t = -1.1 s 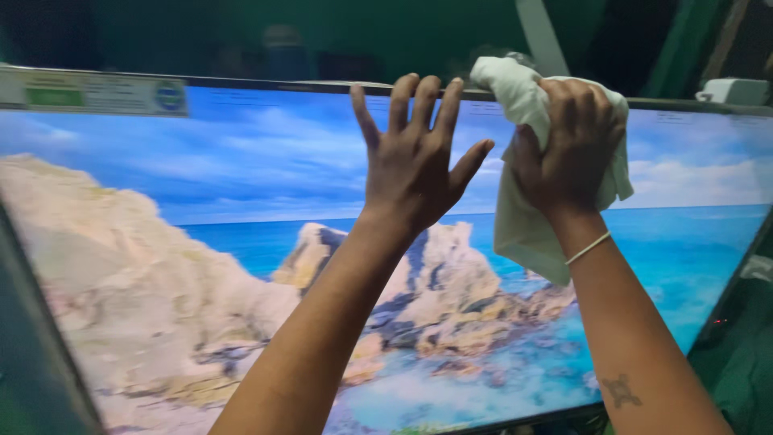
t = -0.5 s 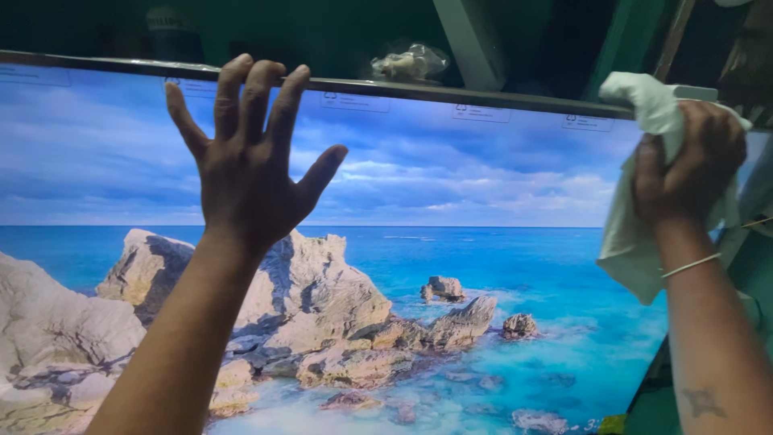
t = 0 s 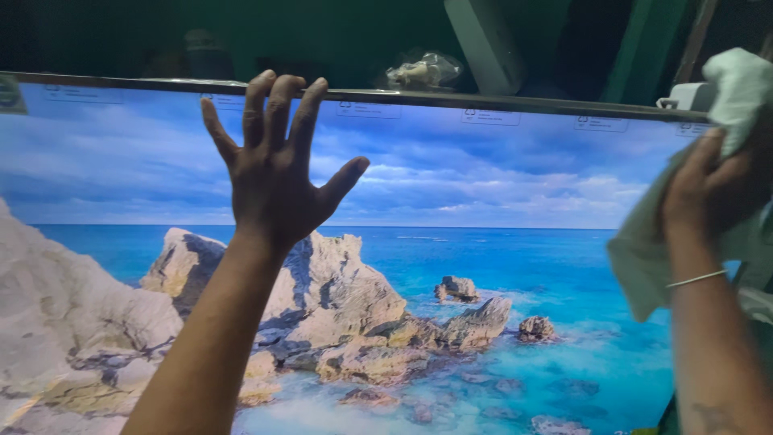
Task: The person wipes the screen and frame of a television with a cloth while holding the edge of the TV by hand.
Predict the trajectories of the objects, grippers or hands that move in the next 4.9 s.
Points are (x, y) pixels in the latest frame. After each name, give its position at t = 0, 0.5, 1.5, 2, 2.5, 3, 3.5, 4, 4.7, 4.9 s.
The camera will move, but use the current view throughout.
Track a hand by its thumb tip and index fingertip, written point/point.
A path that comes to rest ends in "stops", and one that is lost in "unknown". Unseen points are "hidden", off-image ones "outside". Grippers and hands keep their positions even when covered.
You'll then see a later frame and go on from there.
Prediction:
white cleaning cloth: (707, 181) (407, 191) (691, 241) (415, 224) (659, 174) (712, 205) (419, 174) (558, 165) (475, 161) (431, 160)
right hand: (709, 136)/(722, 121) (346, 221)/(350, 162) (690, 199)/(724, 197) (371, 257)/(364, 200) (617, 167)/(668, 114) (697, 167)/(752, 149) (370, 185)/(387, 120) (511, 128)/(547, 109) (424, 99)/(465, 81) (358, 110)/(403, 69)

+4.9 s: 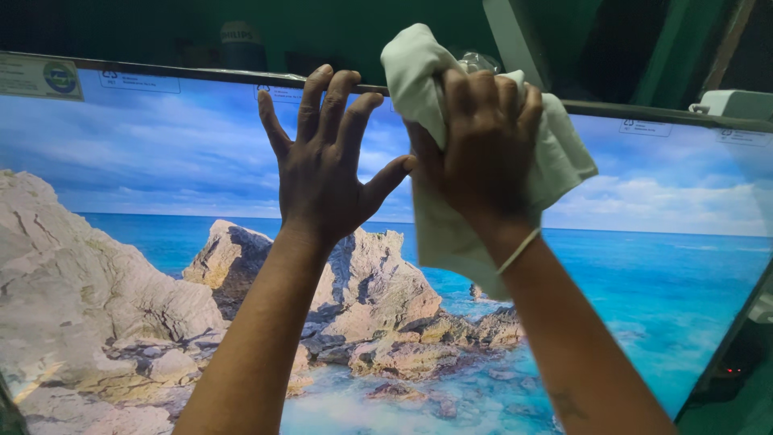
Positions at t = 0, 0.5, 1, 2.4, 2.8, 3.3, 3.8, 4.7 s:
white cleaning cloth: (481, 163) (630, 169) (721, 179) (675, 179) (720, 288) (554, 227) (458, 241) (292, 177)
left hand: (415, 158)/(372, 101) (409, 157)/(366, 103) (411, 158)/(365, 107) (414, 159)/(369, 107) (413, 158)/(369, 107) (410, 160)/(372, 100) (314, 148)/(287, 76) (21, 70)/(0, 50)
right hand: (411, 113)/(456, 73) (577, 138)/(613, 107) (705, 138)/(724, 128) (627, 183)/(670, 125) (735, 250)/outside (521, 213)/(574, 190) (417, 262)/(411, 200) (237, 198)/(241, 128)

